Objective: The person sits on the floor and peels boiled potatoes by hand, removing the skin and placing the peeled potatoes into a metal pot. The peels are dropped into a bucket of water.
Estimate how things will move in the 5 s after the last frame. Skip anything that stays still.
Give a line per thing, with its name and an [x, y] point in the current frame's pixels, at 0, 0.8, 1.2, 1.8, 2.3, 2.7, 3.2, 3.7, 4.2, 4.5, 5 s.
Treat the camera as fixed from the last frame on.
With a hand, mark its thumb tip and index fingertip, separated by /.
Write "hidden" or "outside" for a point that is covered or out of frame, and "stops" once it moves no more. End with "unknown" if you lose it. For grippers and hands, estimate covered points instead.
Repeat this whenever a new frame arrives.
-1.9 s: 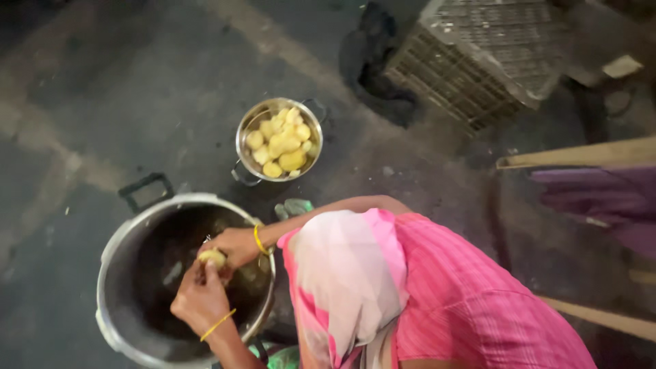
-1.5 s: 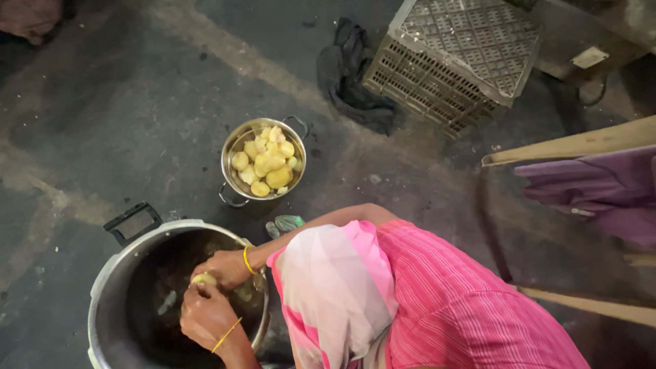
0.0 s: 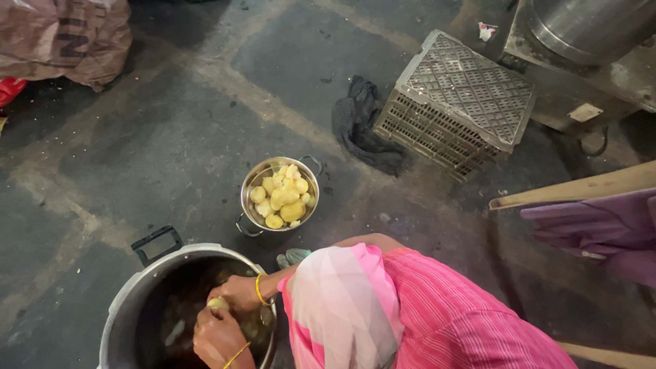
small round boiled potato: [217, 304] [222, 303] [220, 302] [219, 306] [214, 294] [204, 304] [191, 320] [183, 324] [187, 324] [191, 325] [192, 328]
left hand: [214, 307]/[213, 316] [220, 310]/[217, 314] [209, 312]/[205, 316] [217, 312]/[209, 307] [194, 309]/[194, 302] [174, 340]/[179, 334] [171, 328]/[182, 292] [165, 334]/[174, 305] [178, 325]/[185, 304] [175, 328]/[192, 303] [184, 324]/[197, 306]
right hand: [224, 315]/[209, 304] [225, 317]/[211, 307] [225, 321]/[207, 310] [224, 321]/[204, 312] [217, 317]/[193, 300] [213, 321]/[189, 308] [198, 338]/[163, 328] [191, 308]/[169, 309] [198, 308]/[181, 308] [197, 303]/[177, 307] [208, 314]/[184, 316]

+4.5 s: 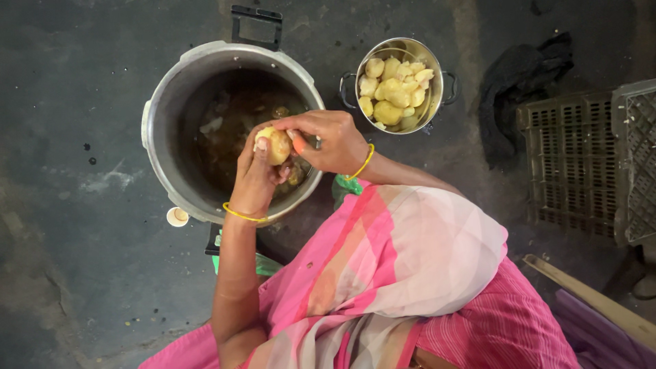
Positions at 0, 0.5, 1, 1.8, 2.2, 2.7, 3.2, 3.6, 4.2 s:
small round boiled potato: [273, 146] [269, 149] [265, 141] [278, 145] [284, 139] [291, 129] [292, 132] [292, 129] [297, 112]
left hand: [259, 136]/[281, 126] [263, 138]/[279, 132] [238, 136]/[270, 113] [281, 149]/[277, 119] [279, 139]/[266, 118] [293, 147]/[275, 123] [293, 148]/[280, 132] [288, 146]/[280, 129] [297, 129]/[281, 113]
right hand: [293, 133]/[278, 121] [292, 151]/[277, 134] [304, 127]/[294, 117] [296, 134]/[283, 122] [284, 166]/[267, 114] [290, 151]/[277, 102] [294, 147]/[281, 110] [293, 146]/[278, 109] [298, 123]/[288, 90]

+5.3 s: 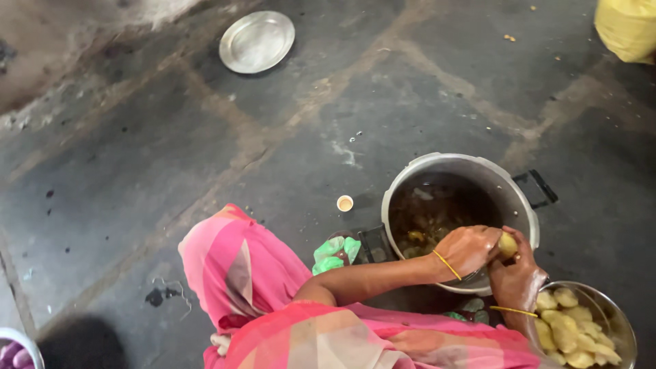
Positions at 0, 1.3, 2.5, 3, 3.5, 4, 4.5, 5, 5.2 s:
small round boiled potato: [506, 244] [508, 257] [623, 327] [531, 278] [500, 258] [488, 263] [502, 266] [497, 268] [489, 274]
left hand: [495, 249]/[493, 242] [497, 261]/[499, 250] [404, 232]/[404, 226] [481, 237]/[489, 232] [491, 259]/[502, 247] [476, 247]/[484, 243] [489, 263]/[500, 252] [487, 259]/[497, 254] [481, 258]/[486, 254]
right hand: [492, 249]/[507, 229] [489, 261]/[508, 240] [643, 329]/[633, 315] [526, 291]/[537, 261] [484, 266]/[497, 241] [482, 273]/[492, 246] [488, 274]/[504, 248] [481, 280]/[503, 250] [474, 284]/[490, 255]

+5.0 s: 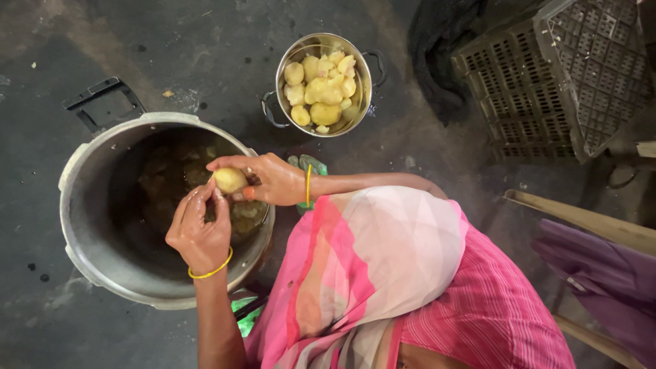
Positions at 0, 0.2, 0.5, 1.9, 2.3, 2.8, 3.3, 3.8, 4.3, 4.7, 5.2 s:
small round boiled potato: [230, 180] [235, 190] [286, 123] hidden hidden hidden hidden hidden hidden hidden hidden
lumpy boiled potato: hidden hidden hidden hidden hidden hidden [201, 160] [179, 159] [170, 120] [174, 150] [134, 194]
left hand: [215, 189]/[209, 181] [213, 193]/[210, 188] [187, 185]/[178, 183] [264, 185]/[256, 189] [254, 184]/[248, 187] [217, 170]/[214, 188] [200, 170]/[188, 160] [164, 164]/[165, 153] [207, 148]/[200, 140] [145, 153]/[167, 131] [157, 198]/[112, 203]
right hand: [242, 198]/[210, 165] [243, 209]/[214, 180] [296, 142]/[275, 112] [238, 171]/[236, 149] [246, 178]/[240, 148] [228, 181]/[220, 150] [184, 152]/[187, 150] [170, 159]/[168, 155] [165, 114]/[158, 116] [169, 142]/[158, 128] [144, 181]/[134, 172]

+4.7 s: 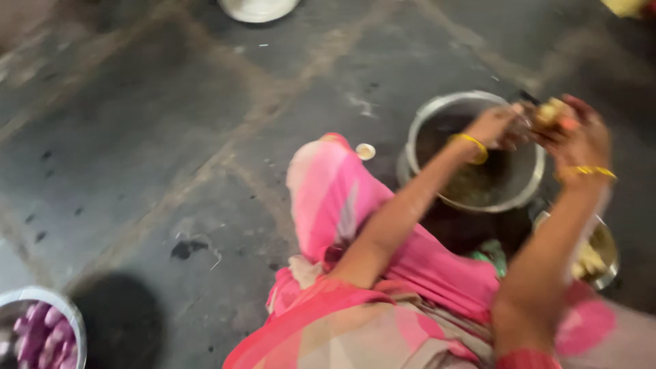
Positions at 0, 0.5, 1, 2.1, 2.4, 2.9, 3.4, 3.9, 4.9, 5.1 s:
lumpy boiled potato: [551, 114] [511, 98] [508, 98] [506, 92] [506, 92] [500, 88] [499, 91] [519, 94] [533, 104] [539, 105]
left hand: [523, 101]/[531, 114] [510, 112]/[502, 87] [513, 112]/[505, 87] [490, 87]/[495, 80] [502, 101]/[500, 83] [490, 90]/[499, 78] [487, 88]/[502, 78] [501, 96]/[509, 79] [498, 91]/[501, 87] [497, 91]/[500, 90]
right hand: [569, 107]/[567, 100] [526, 101]/[528, 95] [528, 102]/[532, 98] [532, 96]/[537, 83] [529, 95]/[534, 82] [539, 93]/[528, 90] [525, 114]/[523, 109] [513, 107]/[529, 79] [547, 116]/[540, 89] [558, 117]/[546, 88]

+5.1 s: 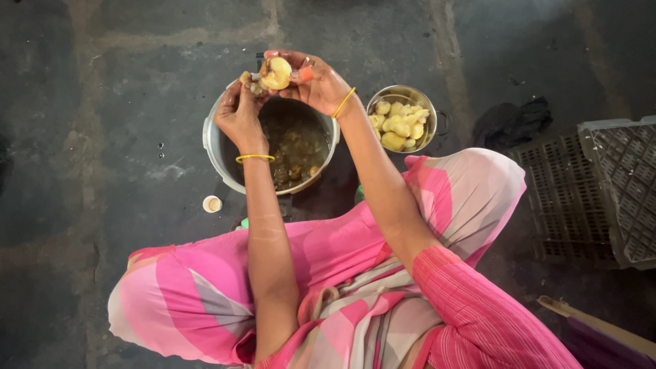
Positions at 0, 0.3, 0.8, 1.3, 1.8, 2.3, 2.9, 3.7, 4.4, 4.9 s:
left hand: [245, 81]/[248, 76] [255, 90]/[254, 80] [271, 80]/[256, 60] [266, 79]/[255, 64] [252, 79]/[252, 68] [259, 89]/[257, 81] [268, 79]/[260, 65] [265, 104]/[260, 91] [253, 91]/[260, 81] [268, 80]/[254, 62]
right hand: [294, 73]/[269, 54] [295, 71]/[271, 48] [287, 79]/[265, 55] [275, 83]/[263, 60] [291, 78]/[270, 63] [299, 63]/[270, 48] [282, 80]/[266, 63] [303, 83]/[271, 60] [284, 85]/[270, 54] [271, 83]/[261, 62]

